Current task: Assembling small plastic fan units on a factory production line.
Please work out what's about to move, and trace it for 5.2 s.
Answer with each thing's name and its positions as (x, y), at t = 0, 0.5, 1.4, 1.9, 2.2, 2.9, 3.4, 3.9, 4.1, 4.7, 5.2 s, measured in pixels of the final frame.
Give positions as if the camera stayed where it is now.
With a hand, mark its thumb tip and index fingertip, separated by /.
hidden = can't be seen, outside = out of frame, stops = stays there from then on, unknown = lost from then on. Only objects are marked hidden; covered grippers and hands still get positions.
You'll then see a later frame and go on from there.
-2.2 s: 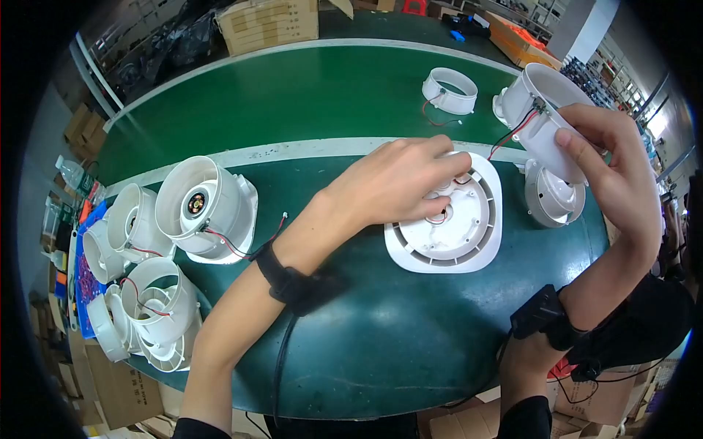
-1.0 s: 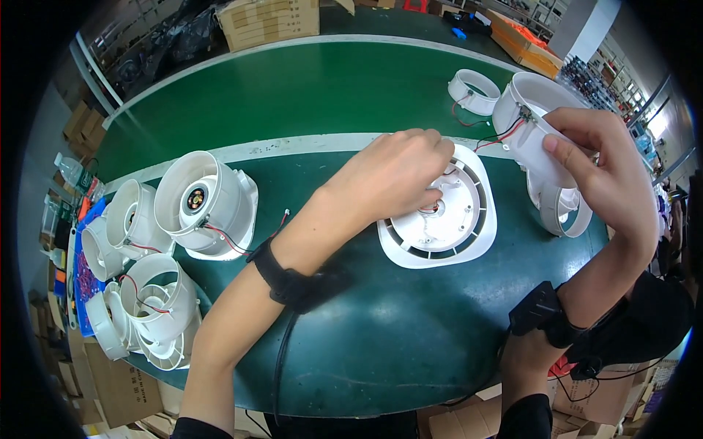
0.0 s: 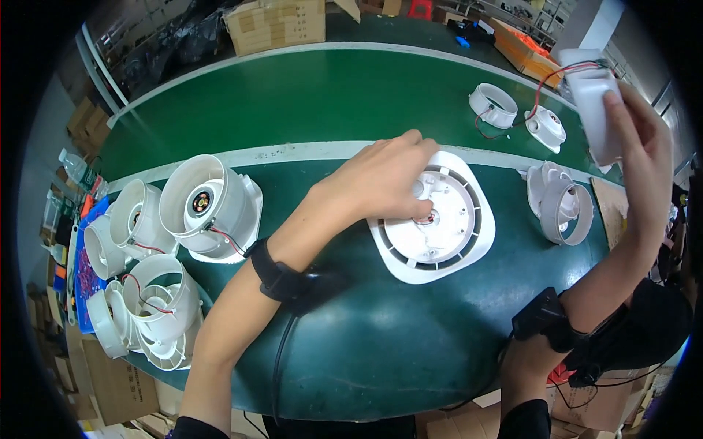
white plastic fan ring with red wire: (593, 108) (555, 96) (535, 97) (489, 81) (460, 63) (428, 22) (451, 35) (452, 44) (454, 40) (459, 45) (451, 46)
white square fan base with motor: (432, 217) (454, 199) (420, 233) (442, 242) (422, 238) stops
left hand: (423, 201)/(433, 148) (450, 196)/(462, 175) (433, 292)/(434, 294) (456, 268)/(441, 248) (424, 5)/outside outside (457, 24)/outside (450, 33)/outside (443, 84)/outside (462, 69)/outside (443, 34)/outside
right hand: (607, 93)/(605, 82) (567, 89)/(560, 82) (547, 99)/(549, 105) (517, 94)/(505, 90) (498, 94)/(481, 73) (453, 15)/(417, 7) outside/(435, 10) outside/(444, 18) outside/(452, 11) (479, 14)/(447, 16) (469, 15)/(440, 10)

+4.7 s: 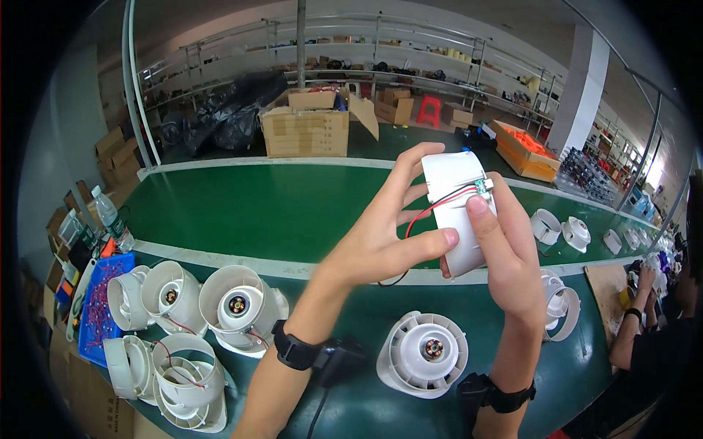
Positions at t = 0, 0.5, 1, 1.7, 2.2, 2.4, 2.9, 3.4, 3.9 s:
white plastic fan ring with red wire: (459, 211) (453, 213) (435, 198) (446, 199) (412, 205) (432, 229) (412, 231) (412, 231) (428, 239)
left hand: (457, 244)/(436, 149) (446, 226)/(435, 147) (415, 171)/(408, 132) (445, 244)/(416, 143) (392, 189)/(389, 175) (402, 195)/(400, 181) (407, 202)/(404, 186) (406, 272)/(419, 251) (404, 281)/(411, 255)
right hand: (474, 197)/(452, 189) (467, 201)/(448, 181) (446, 239)/(440, 212) (470, 216)/(447, 176) (437, 234)/(438, 223) (444, 252)/(445, 242) (444, 252)/(440, 230) (414, 265)/(407, 241) (422, 259)/(416, 247)

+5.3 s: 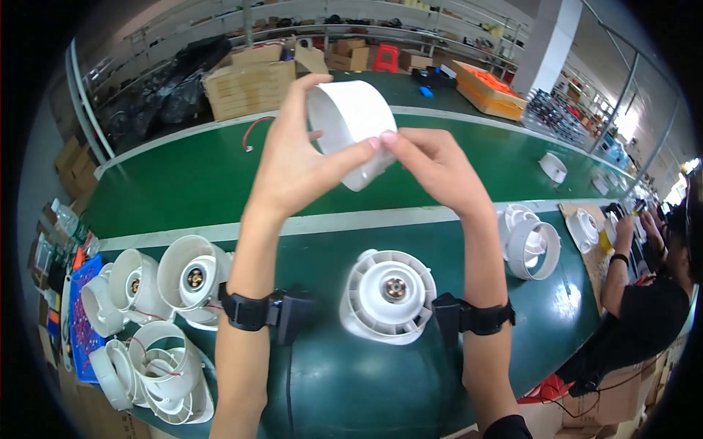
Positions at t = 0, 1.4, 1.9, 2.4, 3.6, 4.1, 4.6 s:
white plastic fan ring with red wire: (351, 132) (405, 170) stops
white square fan base with motor: (388, 296) (410, 273) (472, 180) (439, 143) stops
white plastic fan ring with red wire: (534, 250) (534, 250) (534, 250) (534, 250) (504, 259) (440, 162) (449, 179)
white square fan base with motor: (518, 232) (518, 232) (518, 232) (518, 232) (483, 266) (437, 312) (437, 312)
left hand: (373, 144)/(326, 82) (336, 113)/(336, 98) (321, 104)/(317, 99) (317, 105)/(319, 96) (324, 113)/(329, 106) (352, 90)/(377, 56) (418, 223)/(404, 75)
right hand: (382, 138)/(384, 156) (406, 314)/(390, 247) (437, 184)/(462, 155) (457, 172)/(460, 162) (491, 274)/(497, 267) (434, 213)/(421, 193) (434, 162)/(404, 147)

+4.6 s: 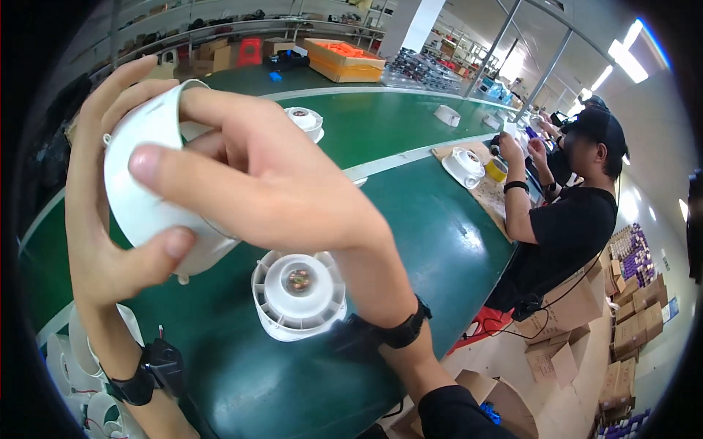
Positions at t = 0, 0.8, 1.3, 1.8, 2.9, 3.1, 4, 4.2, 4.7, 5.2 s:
white plastic fan ring with red wire: (170, 181) (161, 219) (135, 230) (155, 230) (190, 221) (188, 222) (192, 218) (196, 216) (194, 209) (134, 210)
left hand: (182, 234)/(156, 81) (88, 133)/(139, 103) (142, 174)/(187, 117) (143, 188)/(182, 122) (135, 152)/(174, 130) (132, 154)/(173, 128) (154, 176)/(179, 132) (182, 226)/(182, 128) (197, 214)/(167, 195) (136, 217)/(128, 202)
right hand: (149, 172)/(154, 160) (144, 301)/(165, 262) (205, 304)/(179, 229) (187, 300)/(176, 257) (163, 281)/(183, 256) (162, 282)/(179, 254) (186, 288)/(197, 259) (180, 261)/(206, 251) (196, 183)/(200, 184) (221, 206)/(203, 173)

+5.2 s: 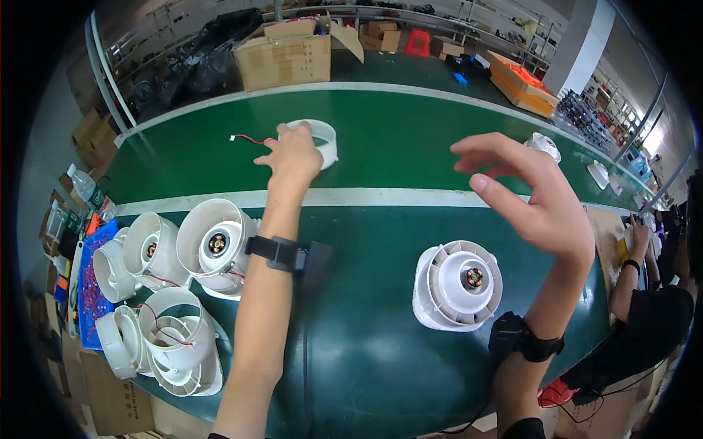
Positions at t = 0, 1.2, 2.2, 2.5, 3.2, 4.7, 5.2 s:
white plastic fan ring with red wire: (309, 145) (247, 137) stops
white square fan base with motor: (458, 285) (461, 285) (311, 147) (344, 132) stops
white plastic fan ring with red wire: (215, 240) (215, 240) (215, 240) (215, 240) (318, 245) (369, 108) (399, 136)
left hand: (317, 151)/(311, 135) (390, 163)/(382, 132) (353, 122)/(334, 101) (521, 149)/(517, 140) (565, 334)/(576, 315) (333, 14)/outside (489, 174)/outside
right hand: (476, 186)/(462, 150) (448, 320)/(450, 261) (318, 136)/(301, 124) (357, 175)/(340, 168) (308, 284)/(314, 260) (467, 128)/(415, 116) (486, 64)/(434, 123)

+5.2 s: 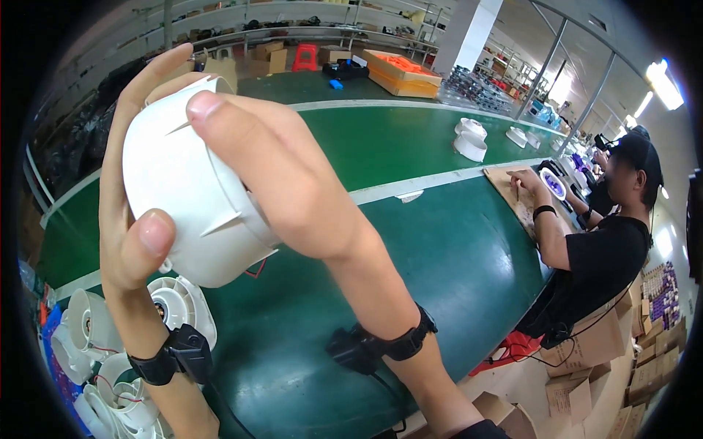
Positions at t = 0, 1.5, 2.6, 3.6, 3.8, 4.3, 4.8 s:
white plastic fan ring with red wire: (198, 181) (276, 149) (253, 163) (256, 132) (255, 155) (236, 142) (228, 123)
left hand: (160, 219)/(171, 57) (190, 110)/(200, 84) (191, 161)/(216, 84) (196, 182)/(189, 51) (178, 204)/(200, 59) (184, 164)/(179, 60) (206, 152)/(156, 42)
right hand: (200, 104)/(190, 170) (249, 118)/(223, 151) (229, 193)/(221, 214) (248, 238)/(212, 181) (233, 265)/(190, 183) (242, 130)/(224, 138) (238, 111)/(233, 126)

